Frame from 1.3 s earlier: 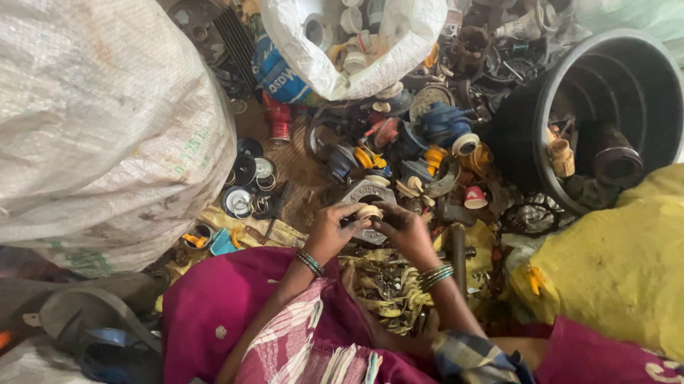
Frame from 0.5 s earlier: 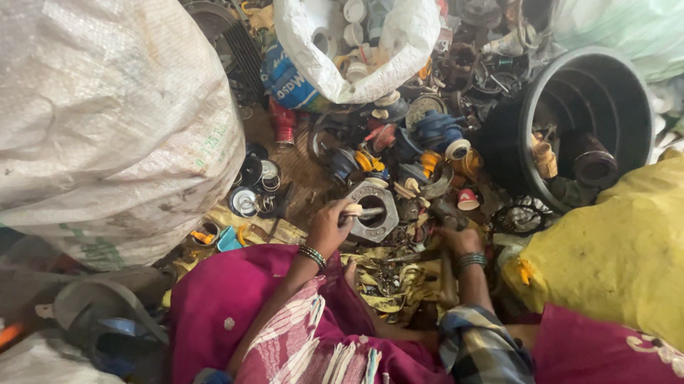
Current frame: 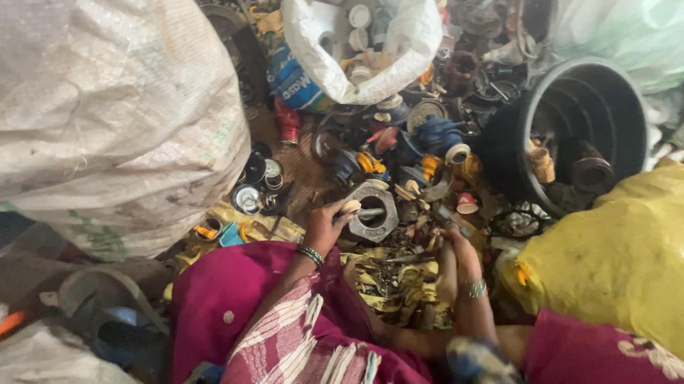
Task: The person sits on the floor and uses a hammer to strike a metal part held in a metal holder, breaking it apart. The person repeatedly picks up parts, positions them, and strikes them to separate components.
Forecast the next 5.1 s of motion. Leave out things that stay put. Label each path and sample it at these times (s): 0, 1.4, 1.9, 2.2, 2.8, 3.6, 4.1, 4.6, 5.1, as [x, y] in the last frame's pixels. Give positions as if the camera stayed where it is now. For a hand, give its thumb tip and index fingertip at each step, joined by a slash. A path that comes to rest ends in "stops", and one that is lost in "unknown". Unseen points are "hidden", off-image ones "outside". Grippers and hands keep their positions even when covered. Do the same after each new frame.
hammer with wooden handle: [448, 251] [395, 221] [400, 218] [382, 223] [385, 224] [397, 216] [390, 221] [373, 228] [386, 228]
left hand: [352, 215]/[348, 198] [354, 221]/[351, 211] [350, 222]/[349, 206] [347, 218]/[347, 205] [347, 222]/[346, 211] [351, 225]/[347, 205] [353, 221]/[347, 209] [353, 218]/[348, 209] [339, 206]/[340, 196]
right hand: [443, 226]/[437, 230] [387, 256]/[409, 222] [388, 254]/[412, 218] [373, 254]/[394, 215] [378, 258]/[400, 219] [385, 249]/[410, 214] [383, 254]/[404, 218] [369, 261]/[387, 222] [379, 257]/[396, 227]

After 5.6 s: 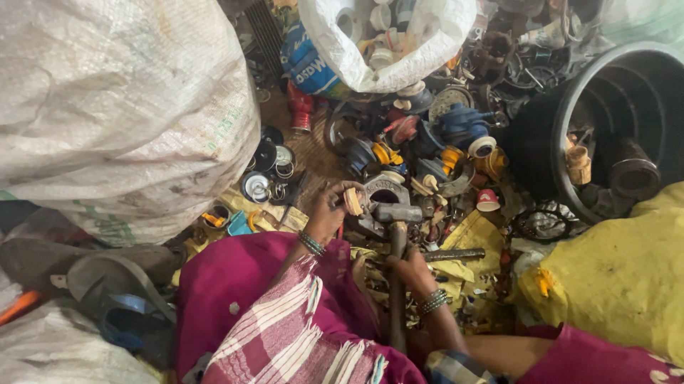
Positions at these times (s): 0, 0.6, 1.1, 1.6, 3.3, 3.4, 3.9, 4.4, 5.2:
hammer with wooden handle: [399, 243] [416, 247] [420, 263] stops
left hand: [361, 196]/[363, 188] [356, 192]/[359, 189] [369, 208]/[371, 201] [346, 191]/[349, 187] [347, 182]/[342, 173] [347, 180]/[342, 171] [343, 194]/[339, 183] [343, 200]/[338, 189] [351, 197]/[345, 185]
right hand: [389, 259]/[397, 244] [408, 242]/[416, 245] [416, 228]/[420, 216] [395, 228]/[398, 224] outside outside [402, 216]/[408, 220] [381, 228]/[389, 230] [375, 211]/[378, 204]

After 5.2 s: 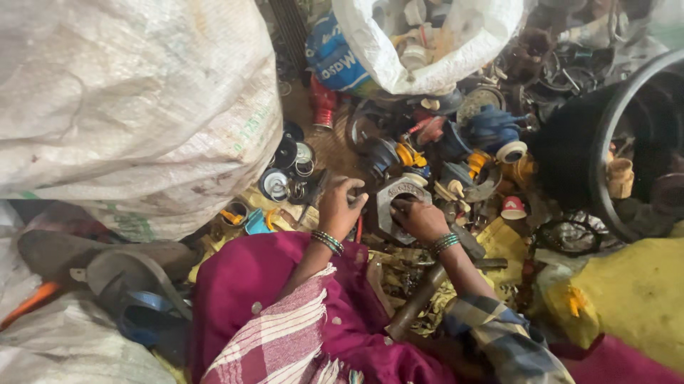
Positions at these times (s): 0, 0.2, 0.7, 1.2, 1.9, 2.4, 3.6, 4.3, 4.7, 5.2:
blue gas regulator with cream collar: [455, 177] [455, 177] [455, 177] [455, 177] [455, 177] [455, 177] [467, 181] [397, 208] [395, 205] [407, 201]
thin metal ring: hidden hidden [414, 198] [400, 209] [395, 237] hidden hidden hidden hidden hidden
left hand: [367, 196]/[362, 183] [370, 195]/[365, 183] [373, 195]/[368, 182] [393, 208]/[393, 198] [385, 198]/[384, 194] [371, 189]/[371, 185] [370, 202]/[368, 197] [403, 237]/[396, 178] [400, 232]/[399, 185] [407, 234]/[392, 167]
right hand: [391, 211]/[394, 203] [389, 210]/[394, 205] [428, 201]/[419, 194] [415, 203]/[411, 195] [407, 232]/[400, 225] [469, 161]/[473, 144] [469, 182]/[476, 178] [424, 196]/[401, 209] [428, 195]/[410, 202] [446, 196]/[424, 201]

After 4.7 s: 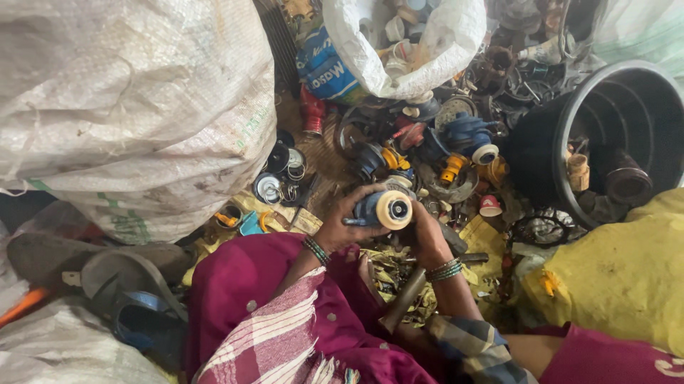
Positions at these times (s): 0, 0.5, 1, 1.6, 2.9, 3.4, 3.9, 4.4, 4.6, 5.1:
hammer with wooden handle: [422, 273] [422, 273] [422, 273] [428, 265] [405, 219] [491, 201] [497, 209] [479, 213] [435, 217] [501, 223]
blue gas regulator with cream collar: [382, 209] [393, 204] [374, 198] [362, 204] [362, 195] [362, 197] [358, 197] [360, 197] stops
left hand: [388, 232]/[385, 188] [394, 233]/[378, 171] [376, 204]/[365, 179] [370, 200]/[361, 184] [371, 216]/[344, 175] [372, 217]/[346, 175] [372, 215]/[345, 180] [372, 214]/[351, 177] stops
right hand: [411, 198]/[395, 206] [429, 199]/[408, 205] [405, 215]/[391, 224] [428, 269]/[414, 274] [393, 252]/[407, 231] [441, 230]/[465, 212] [453, 233]/[477, 225] [446, 242]/[469, 226] [415, 251]/[432, 240] [455, 246]/[484, 233]

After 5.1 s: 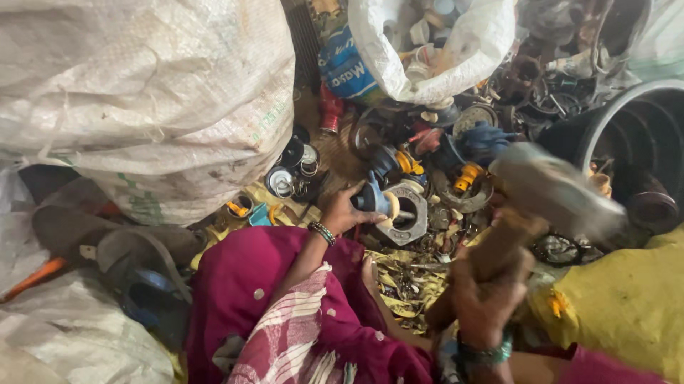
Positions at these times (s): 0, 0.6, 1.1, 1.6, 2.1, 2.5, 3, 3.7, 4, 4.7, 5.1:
hammer with wooden handle: [511, 237] [463, 227] [413, 227] [410, 233] [462, 244] [453, 230] [422, 228] [426, 226] [602, 274] [623, 275] [432, 233]
left hand: [385, 219]/[367, 177] [379, 219]/[367, 185] [384, 219]/[365, 180] [375, 216]/[359, 181] [373, 218]/[357, 180] [370, 217]/[353, 179] [372, 216]/[361, 186] [372, 211]/[362, 183] [371, 216]/[362, 184] [370, 216]/[365, 189] [365, 206]/[359, 191]
right hand: [462, 256]/[493, 246] [435, 262]/[457, 246] [397, 260]/[415, 243] [399, 261]/[418, 246] [425, 261]/[450, 242] [427, 266]/[450, 243] [405, 266]/[421, 251] [407, 261]/[427, 242] [491, 263]/[522, 255] [515, 271]/[565, 256] [419, 269]/[435, 250]

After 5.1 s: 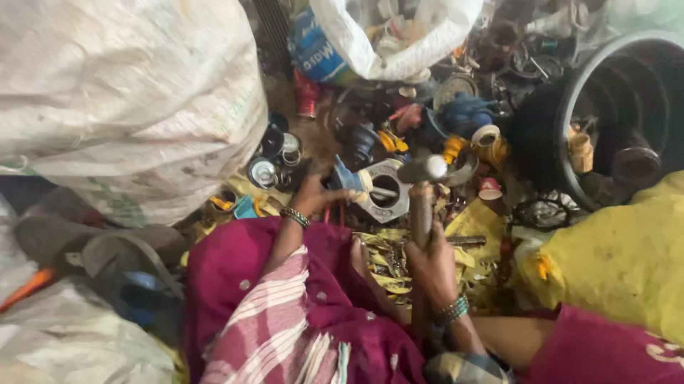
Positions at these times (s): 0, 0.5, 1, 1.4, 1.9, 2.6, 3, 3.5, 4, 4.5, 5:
hammer with wooden handle: [421, 209] [432, 199] [420, 220] [417, 230] [396, 222] stops
blue gas regulator with cream collar: [352, 181] [356, 184] [351, 188] [347, 178] [374, 191] [350, 176] [355, 182] [378, 193] [364, 198] [355, 188] [384, 202]
left hand: [354, 189]/[347, 175] [362, 199]/[355, 173] [350, 185]/[349, 166] [335, 163]/[344, 165] [373, 189]/[374, 169] [334, 154]/[352, 158] [338, 183]/[349, 158] [396, 214]/[396, 181] [377, 215]/[370, 179] [336, 178]/[345, 168] [376, 200]/[384, 174]
right hand: [412, 246]/[427, 226] [414, 239]/[435, 197] [414, 243]/[414, 244] [408, 244]/[417, 241] [382, 214]/[389, 195] [396, 186]/[397, 160] [397, 209]/[395, 195] [430, 204]/[428, 192] [426, 207]/[427, 191] [378, 219]/[371, 207] [388, 220]/[393, 206]

